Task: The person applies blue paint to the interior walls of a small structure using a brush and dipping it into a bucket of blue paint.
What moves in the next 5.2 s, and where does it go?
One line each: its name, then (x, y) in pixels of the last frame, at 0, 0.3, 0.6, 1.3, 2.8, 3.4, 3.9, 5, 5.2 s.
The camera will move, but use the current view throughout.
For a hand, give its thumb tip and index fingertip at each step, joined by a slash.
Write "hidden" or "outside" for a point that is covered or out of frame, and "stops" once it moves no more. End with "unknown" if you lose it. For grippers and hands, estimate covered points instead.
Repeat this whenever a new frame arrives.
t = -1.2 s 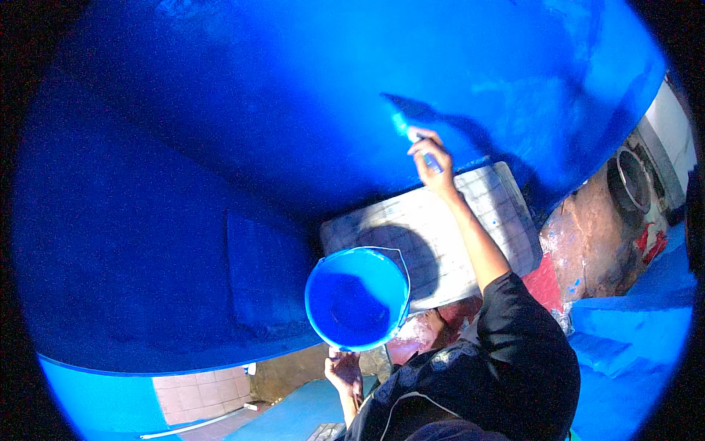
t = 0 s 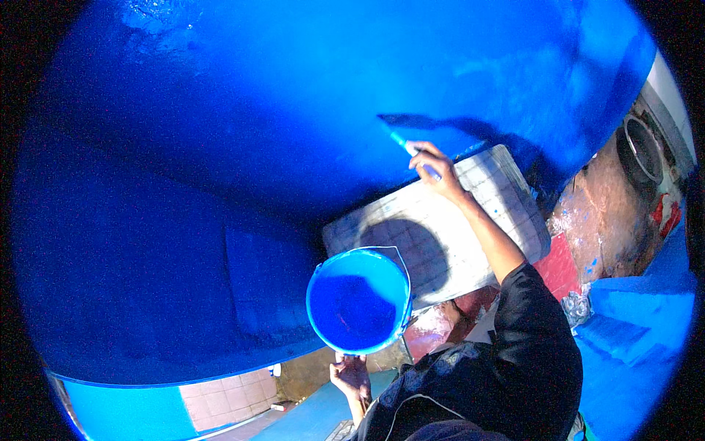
paintbrush: (410, 148) (478, 114) (422, 136) (444, 110) (448, 90) (467, 102) (453, 83) (398, 118) (460, 80)
right hand: (419, 167)/(416, 167) (472, 127)/(469, 124) (431, 151)/(428, 151) (447, 125)/(444, 125) (444, 110)/(437, 107) (461, 117)/(458, 113) (452, 97)/(448, 96) (407, 135)/(402, 137) (460, 96)/(456, 93)

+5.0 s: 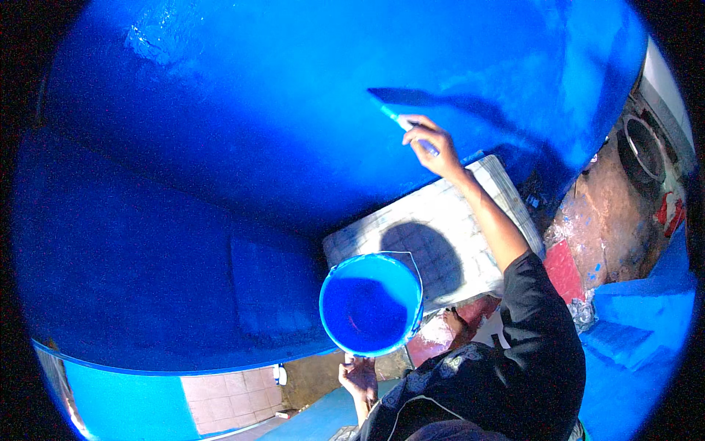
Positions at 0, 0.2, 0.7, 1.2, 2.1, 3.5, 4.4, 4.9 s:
blue paint bucket: (370, 304) (371, 305) (371, 305) (370, 305) (374, 299) (385, 281) (403, 266) (402, 270)
paintbrush: (404, 123) (463, 86) (454, 113) (428, 137) (456, 98) (482, 95) (507, 92) (504, 89)
left hand: (348, 363)/(350, 351) (350, 362)/(351, 349) (350, 364)/(352, 350) (339, 364)/(351, 350) (347, 362)/(355, 346) (367, 342)/(371, 326) (381, 333)/(383, 315) (362, 337)/(373, 317)
right hand: (414, 140)/(409, 142) (463, 101)/(459, 98) (454, 126)/(450, 123) (434, 154)/(430, 152) (455, 115)/(450, 109) (480, 113)/(477, 109) (512, 106)/(511, 104) (511, 99)/(509, 98)

